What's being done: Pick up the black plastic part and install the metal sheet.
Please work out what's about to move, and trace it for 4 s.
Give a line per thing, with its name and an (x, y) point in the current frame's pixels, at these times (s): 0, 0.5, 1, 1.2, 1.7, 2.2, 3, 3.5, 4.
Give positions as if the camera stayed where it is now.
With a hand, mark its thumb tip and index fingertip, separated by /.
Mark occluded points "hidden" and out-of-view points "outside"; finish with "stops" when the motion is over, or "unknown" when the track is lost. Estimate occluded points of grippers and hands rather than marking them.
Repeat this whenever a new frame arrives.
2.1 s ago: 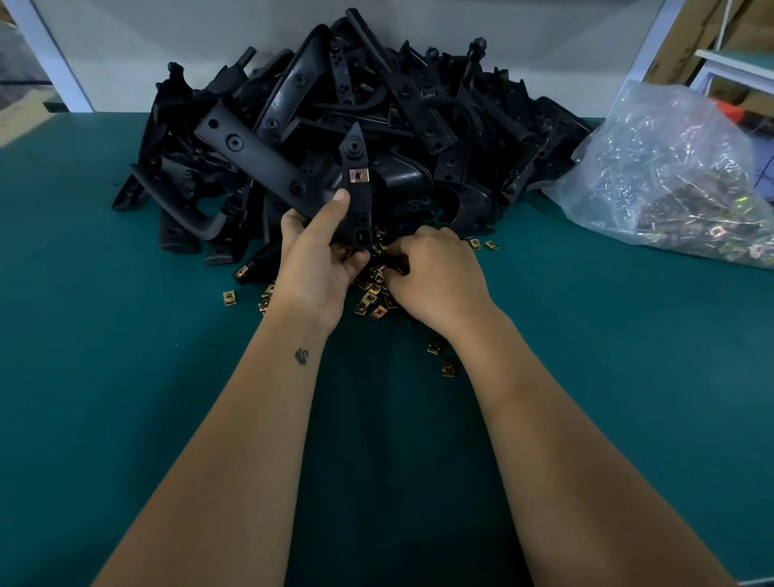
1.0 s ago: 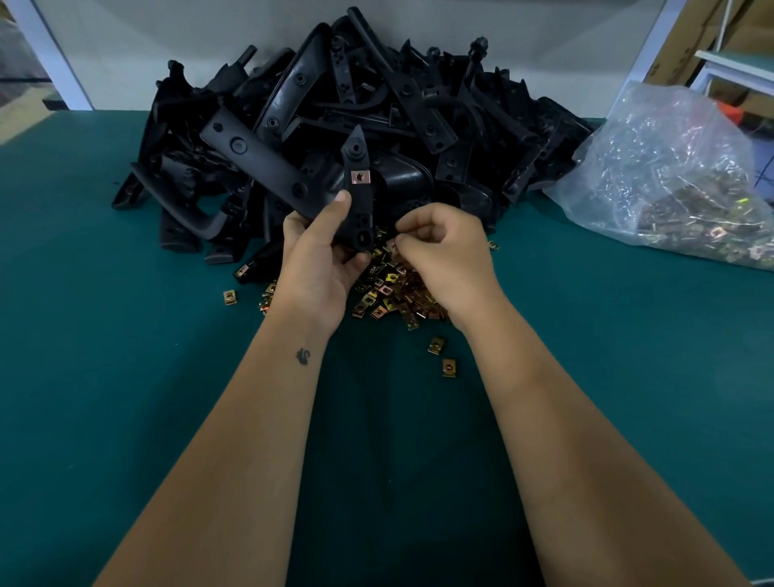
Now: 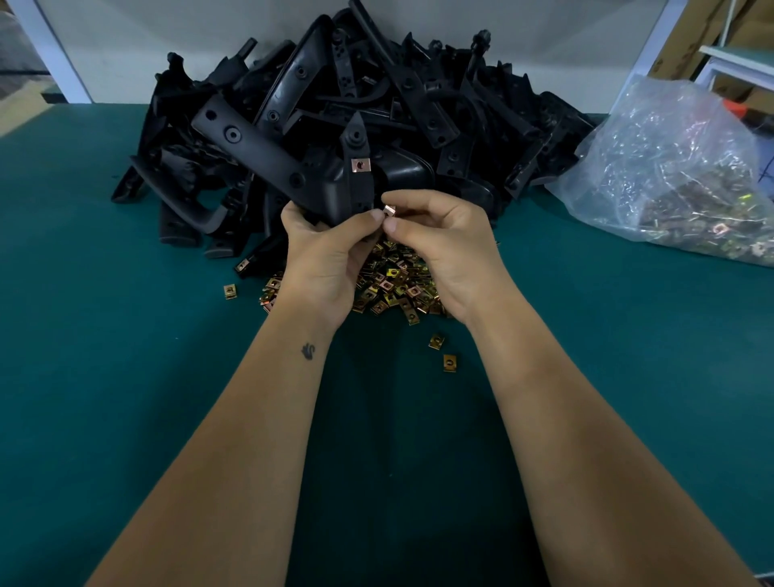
small brass metal clip: (389, 211) (385, 219) (394, 212) (395, 213) (397, 216) (392, 222) (399, 223) (398, 227) (400, 219)
left hand: (380, 218)/(334, 190) (375, 214)/(327, 186) (388, 216)/(332, 183) (392, 223)/(333, 178) (386, 220)/(330, 178) (380, 210)/(338, 176) (386, 209)/(351, 185) (381, 209)/(347, 186) (374, 214)/(334, 182)
right hand: (383, 230)/(383, 200) (388, 229)/(382, 211) (386, 225)/(388, 208) (390, 222)/(391, 211) (396, 224)/(388, 213) (395, 234)/(381, 221) (403, 240)/(393, 227) (402, 243)/(393, 228) (404, 234)/(397, 218)

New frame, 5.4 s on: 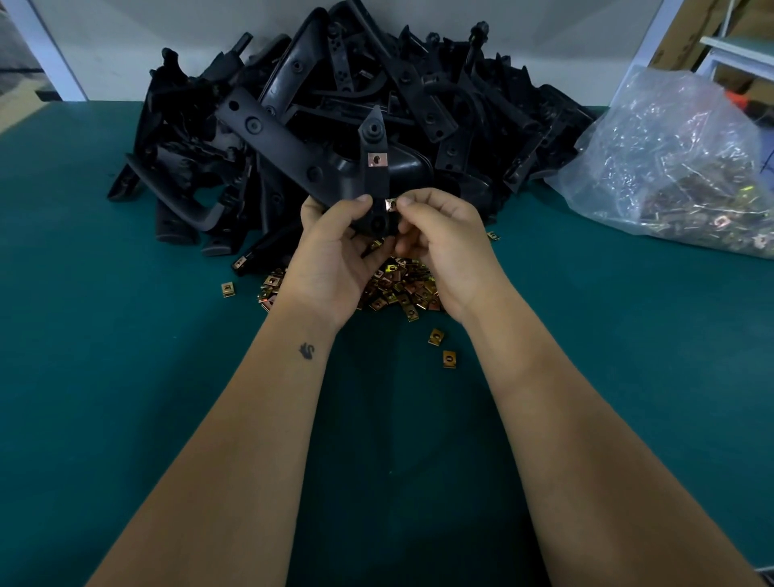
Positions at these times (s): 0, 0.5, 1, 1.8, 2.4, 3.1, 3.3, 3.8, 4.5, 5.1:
black plastic handle part: (327, 180) (334, 176) (336, 174) (341, 178) (338, 201) (339, 205) (338, 206) (355, 211) (334, 200) (417, 199)
small brass metal clip: (391, 205) hidden hidden hidden (409, 190) (407, 193) (406, 193) (420, 184) (394, 171) (484, 175)
left hand: (372, 204)/(355, 187) (385, 205)/(366, 180) (385, 207)/(364, 189) (389, 207)/(366, 193) (371, 214)/(369, 196) (373, 212)/(372, 197) (372, 214)/(372, 198) (385, 229)/(386, 203) (360, 200)/(364, 195) (359, 189)/(374, 194)
right hand: (399, 205)/(390, 211) (398, 200)/(391, 207) (395, 204)/(395, 212) (394, 208)/(391, 218) (380, 203)/(389, 200) (384, 194)/(404, 208) (386, 194)/(404, 215) (391, 185)/(413, 179) (386, 200)/(387, 207) (428, 192)/(428, 187)

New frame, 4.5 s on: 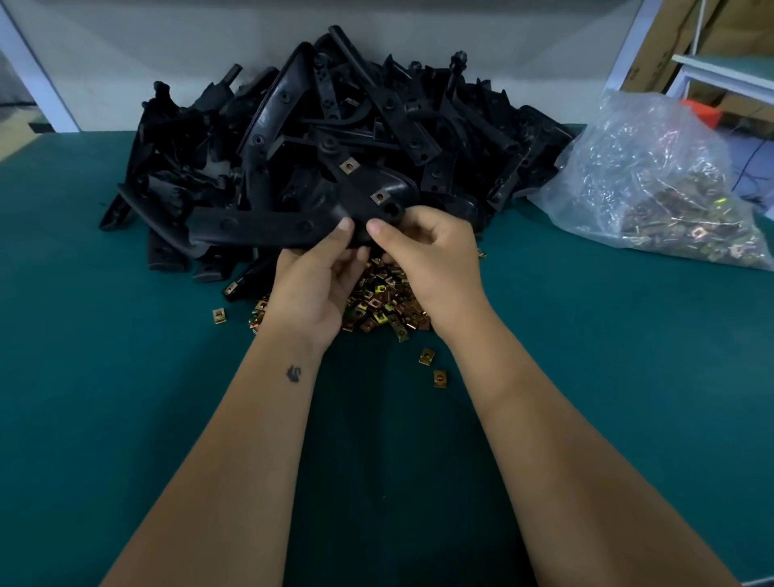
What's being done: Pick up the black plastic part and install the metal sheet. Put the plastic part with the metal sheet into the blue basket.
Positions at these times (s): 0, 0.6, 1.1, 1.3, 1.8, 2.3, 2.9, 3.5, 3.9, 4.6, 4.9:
black plastic handle part: (322, 225) (403, 221) (731, 266) outside outside hidden hidden hidden hidden hidden hidden
small brass metal clip: (380, 196) (467, 198) outside outside hidden hidden hidden hidden hidden hidden hidden
black plastic handle part: hidden hidden hidden hidden hidden hidden hidden (554, 171) (430, 186) (264, 223) (276, 223)
left hand: (347, 224)/(352, 219) (346, 214)/(362, 217) (615, 257)/(607, 237) outside outside outside (356, 261)/(381, 253) (358, 260)/(382, 252) (360, 237)/(376, 224) (334, 229)/(295, 205) (339, 236)/(306, 209)
right hand: (372, 224)/(374, 231) (414, 215)/(413, 210) (731, 255)/(752, 275) outside outside outside (474, 219)/(485, 173) (566, 190)/(579, 154) (480, 207)/(482, 194) (397, 226)/(384, 222) (399, 258)/(381, 246)

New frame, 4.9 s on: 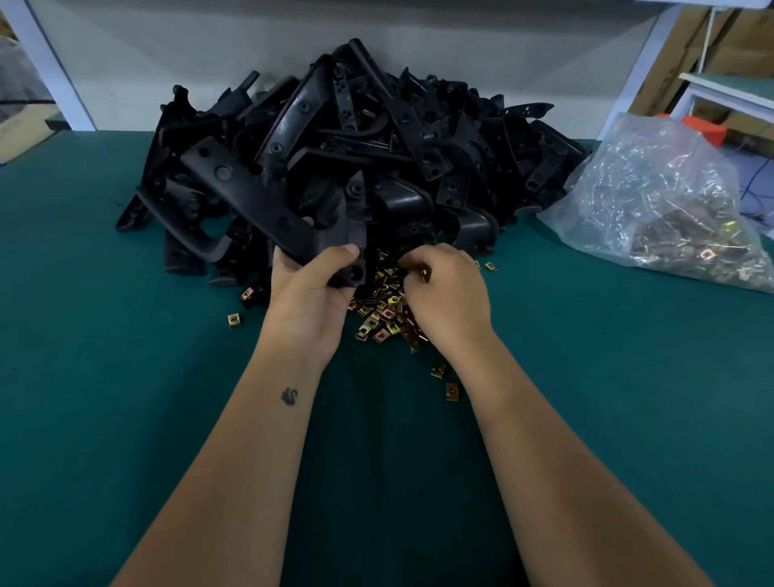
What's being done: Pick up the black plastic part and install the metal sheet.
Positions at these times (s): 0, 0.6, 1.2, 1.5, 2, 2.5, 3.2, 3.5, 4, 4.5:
black plastic handle part: (296, 232) (305, 240) (325, 234) (332, 236) (337, 235) (343, 236) (343, 237) (342, 238) (341, 238) (335, 238)
small brass metal clip: hidden hidden (399, 233) (409, 219) (409, 222) (406, 224) (403, 227) (399, 227) (398, 227) (390, 221)
small brass metal clip: (490, 266) (490, 266) hidden hidden hidden hidden hidden hidden hidden (406, 234)
left hand: (357, 247)/(325, 219) (352, 239)/(328, 242) (366, 248)/(354, 229) (375, 249)/(363, 223) (382, 256)/(364, 221) (393, 266)/(369, 224) (389, 260)/(364, 229) (387, 260)/(363, 233) (386, 258)/(363, 237) (382, 250)/(360, 231)
right hand: (413, 269)/(395, 257) (380, 287)/(383, 268) (405, 239)/(397, 232) (413, 228)/(408, 220) (413, 226)/(409, 225) (404, 232)/(399, 234) (446, 228)/(426, 230) (501, 259)/(492, 244) (469, 277)/(457, 263) (410, 237)/(409, 223)

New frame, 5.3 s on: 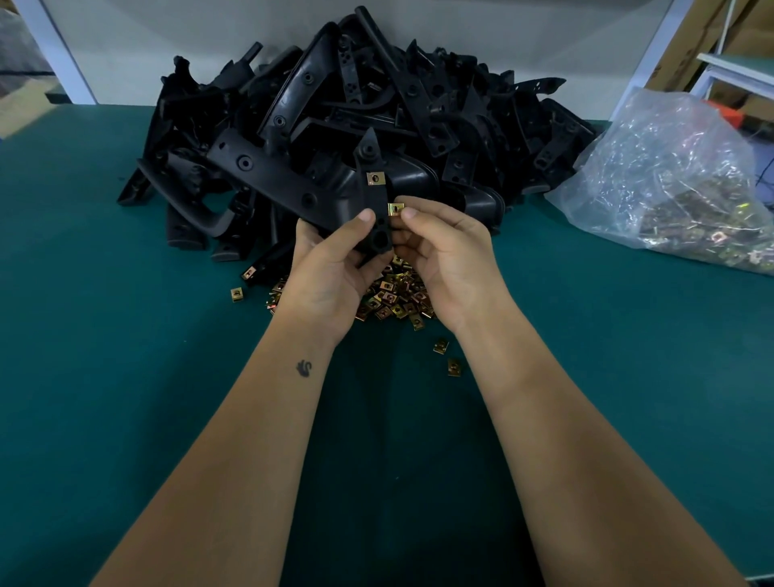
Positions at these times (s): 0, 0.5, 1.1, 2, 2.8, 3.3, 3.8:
black plastic handle part: (323, 205) (317, 205) (318, 205) (321, 204) (331, 198) (342, 203) (326, 200)
small brass metal clip: (376, 178) (369, 176) (370, 176) (374, 175) (390, 178) (402, 186) (376, 170)
small brass metal clip: (395, 209) (389, 214) (390, 217) (390, 218) (397, 222) (388, 217) (380, 213)
left hand: (372, 216)/(352, 197) (366, 212)/(349, 195) (367, 213)/(348, 197) (366, 224)/(352, 198) (379, 217)/(360, 186) (388, 227)/(372, 195) (370, 211)/(361, 195)

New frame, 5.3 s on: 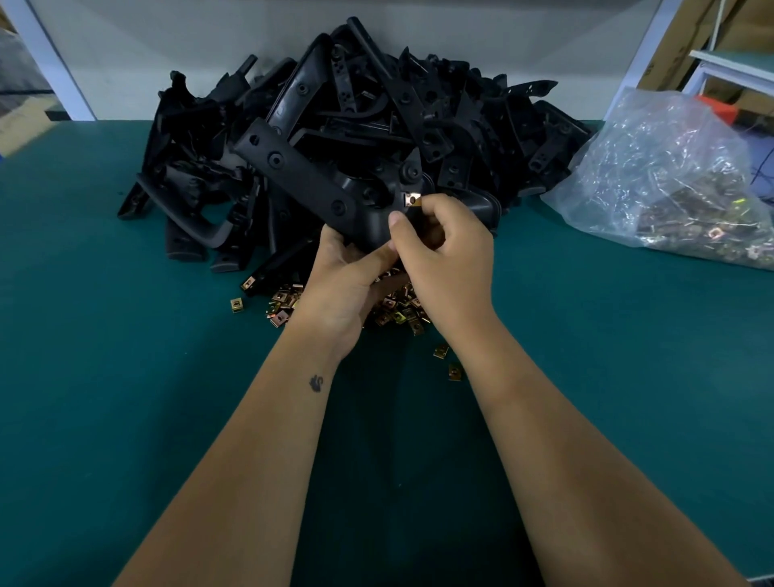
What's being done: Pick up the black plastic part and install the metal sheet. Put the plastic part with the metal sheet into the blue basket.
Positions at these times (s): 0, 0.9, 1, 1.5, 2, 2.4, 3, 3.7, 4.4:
black plastic handle part: (351, 214) (362, 214) (372, 215) (667, 263) outside outside hidden hidden hidden
small brass metal clip: (412, 198) (394, 150) (404, 152) (728, 189) outside hidden hidden hidden hidden
small brass metal clip: hidden (421, 184) (432, 183) outside outside hidden hidden hidden hidden
left hand: (401, 247)/(383, 210) (327, 210)/(335, 210) (338, 214)/(343, 214) (622, 270)/(624, 274) outside outside outside (419, 254)/(441, 258) (423, 252)/(444, 254)
right hand: (395, 214)/(399, 222) (404, 211)/(408, 197) (415, 210)/(424, 193) (653, 258)/(660, 259) outside outside outside (440, 222)/(483, 201) (488, 225)/(494, 238)

